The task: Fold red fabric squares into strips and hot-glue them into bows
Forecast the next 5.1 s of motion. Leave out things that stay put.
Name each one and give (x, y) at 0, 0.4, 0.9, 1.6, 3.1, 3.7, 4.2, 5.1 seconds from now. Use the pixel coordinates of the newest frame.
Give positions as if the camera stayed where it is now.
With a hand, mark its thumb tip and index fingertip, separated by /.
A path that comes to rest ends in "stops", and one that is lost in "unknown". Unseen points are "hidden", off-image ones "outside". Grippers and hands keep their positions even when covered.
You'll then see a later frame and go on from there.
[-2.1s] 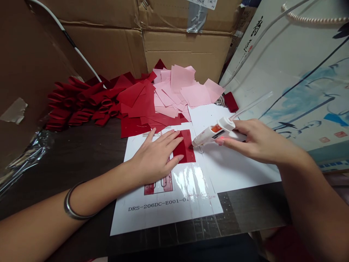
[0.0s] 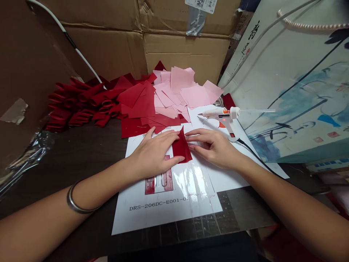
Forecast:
red fabric piece: (181, 148) (179, 148) (179, 147) (179, 147) (178, 146) (180, 146) (181, 133) (175, 145)
left hand: (184, 159)/(183, 137) (178, 154)/(181, 142) (177, 154)/(173, 142) (173, 150)/(173, 141) (173, 150)/(179, 139) (175, 150)/(179, 139) (175, 131)/(174, 119) (183, 141)/(185, 137)
right hand: (192, 147)/(182, 143) (189, 150)/(180, 139) (184, 154)/(178, 142) (182, 155)/(175, 140) (184, 187)/(179, 159) (186, 147)/(192, 151) (184, 146)/(190, 148) (179, 162)/(200, 166)

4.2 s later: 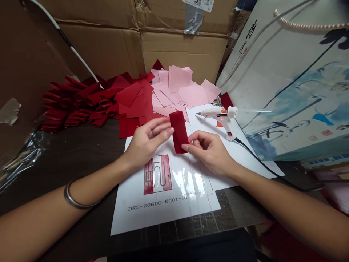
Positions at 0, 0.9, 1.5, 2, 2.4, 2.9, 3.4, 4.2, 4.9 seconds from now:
red fabric piece: (179, 132) (173, 144) (176, 144) (179, 157) (183, 150) (179, 134) (179, 139) (176, 151) (172, 145)
left hand: (173, 131)/(172, 118) (181, 140)/(183, 137) (182, 144)/(185, 138) (185, 158)/(192, 158) (186, 159)/(192, 163) (178, 144)/(181, 142) (179, 139)/(176, 140) (181, 158)/(182, 136) (174, 149)/(176, 138)
right hand: (182, 145)/(188, 147) (178, 162)/(198, 165) (181, 155)/(182, 163) (185, 152)/(177, 154) (190, 150)/(179, 151) (178, 156)/(179, 152) (189, 140)/(192, 141) (183, 146)/(179, 144) (218, 121)/(237, 136)

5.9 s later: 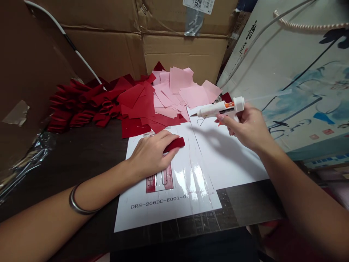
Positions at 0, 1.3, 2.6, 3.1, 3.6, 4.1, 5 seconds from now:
white hot glue gun: hidden (208, 136) (207, 133) (205, 135) (214, 130) (221, 110) (222, 112)
red fabric piece: (173, 145) (174, 150) (175, 150) (175, 150) (175, 149) (174, 148) (183, 149)
left hand: (177, 149)/(178, 139) (173, 151)/(174, 149) (174, 151)/(174, 151) (174, 151)/(174, 150) (174, 151)/(173, 150) (179, 154)/(177, 141) (182, 154)/(190, 137)

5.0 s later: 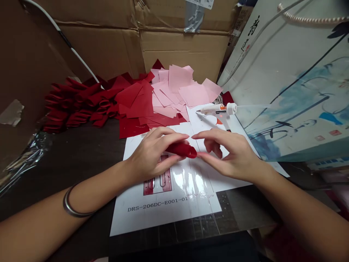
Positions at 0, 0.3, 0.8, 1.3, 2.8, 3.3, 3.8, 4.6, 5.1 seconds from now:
red fabric piece: (181, 150) (185, 159) (188, 155) (188, 158) (190, 153) (189, 153) (188, 153) (184, 168) (182, 164)
left hand: (180, 155)/(188, 138) (183, 163)/(193, 147) (178, 157)/(188, 152) (179, 155)/(188, 156) (184, 155)/(190, 157) (184, 156)/(191, 156) (185, 159)/(189, 155) (186, 154)/(183, 155) (184, 151)/(195, 143)
right hand: (200, 153)/(195, 140) (197, 160)/(190, 155) (199, 157)/(195, 158) (198, 157)/(191, 161) (197, 157)/(194, 163) (195, 157)/(190, 157) (195, 157)/(193, 156) (195, 149)/(196, 157) (184, 166)/(180, 166)

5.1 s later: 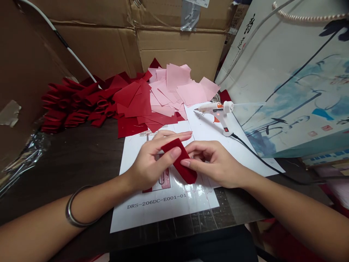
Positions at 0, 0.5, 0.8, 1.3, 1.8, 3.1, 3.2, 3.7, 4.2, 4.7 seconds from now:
red fabric piece: (180, 161) (176, 164) (176, 160) (175, 158) (171, 161) (175, 150) (175, 151) (176, 148) (177, 151) (183, 153)
left hand: (181, 148)/(192, 140) (174, 146)/(194, 138) (170, 139)/(191, 140) (161, 135)/(176, 136) (172, 149)/(192, 144) (175, 146)/(183, 137) (174, 146)/(181, 142) (176, 148)/(182, 126) (177, 149)/(188, 135) (169, 152)/(187, 129)
right hand: (181, 163)/(178, 163) (179, 172)/(178, 179) (178, 172)/(179, 174) (179, 164)/(184, 174) (181, 170)/(186, 176) (180, 157)/(181, 162) (179, 160)/(181, 164) (182, 154)/(183, 162) (181, 158)/(179, 160) (187, 151)/(184, 160)

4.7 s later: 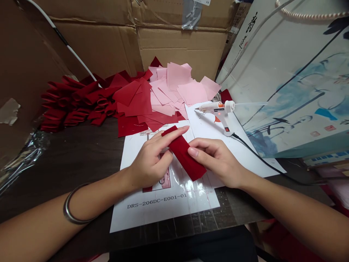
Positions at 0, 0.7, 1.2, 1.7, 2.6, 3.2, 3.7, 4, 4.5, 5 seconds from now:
red fabric piece: (184, 153) (185, 156) (186, 154) (183, 165) (182, 177) (183, 180) (183, 175) (184, 174) (180, 163) (173, 164)
left hand: (170, 151)/(188, 128) (173, 150)/(188, 130) (172, 149)/(181, 123) (179, 152)/(178, 158) (181, 152)/(175, 163) (182, 154)/(173, 167) (181, 151)/(172, 165) (180, 152)/(173, 165) (179, 148)/(177, 152) (177, 153)/(198, 143)
right hand: (188, 151)/(185, 160) (189, 147)/(195, 164) (187, 146)/(189, 157) (186, 151)/(191, 160) (184, 157)/(198, 175) (186, 155)/(200, 173) (185, 154)/(199, 171) (186, 154)/(191, 167) (180, 167)/(189, 178) (177, 179)/(194, 182)

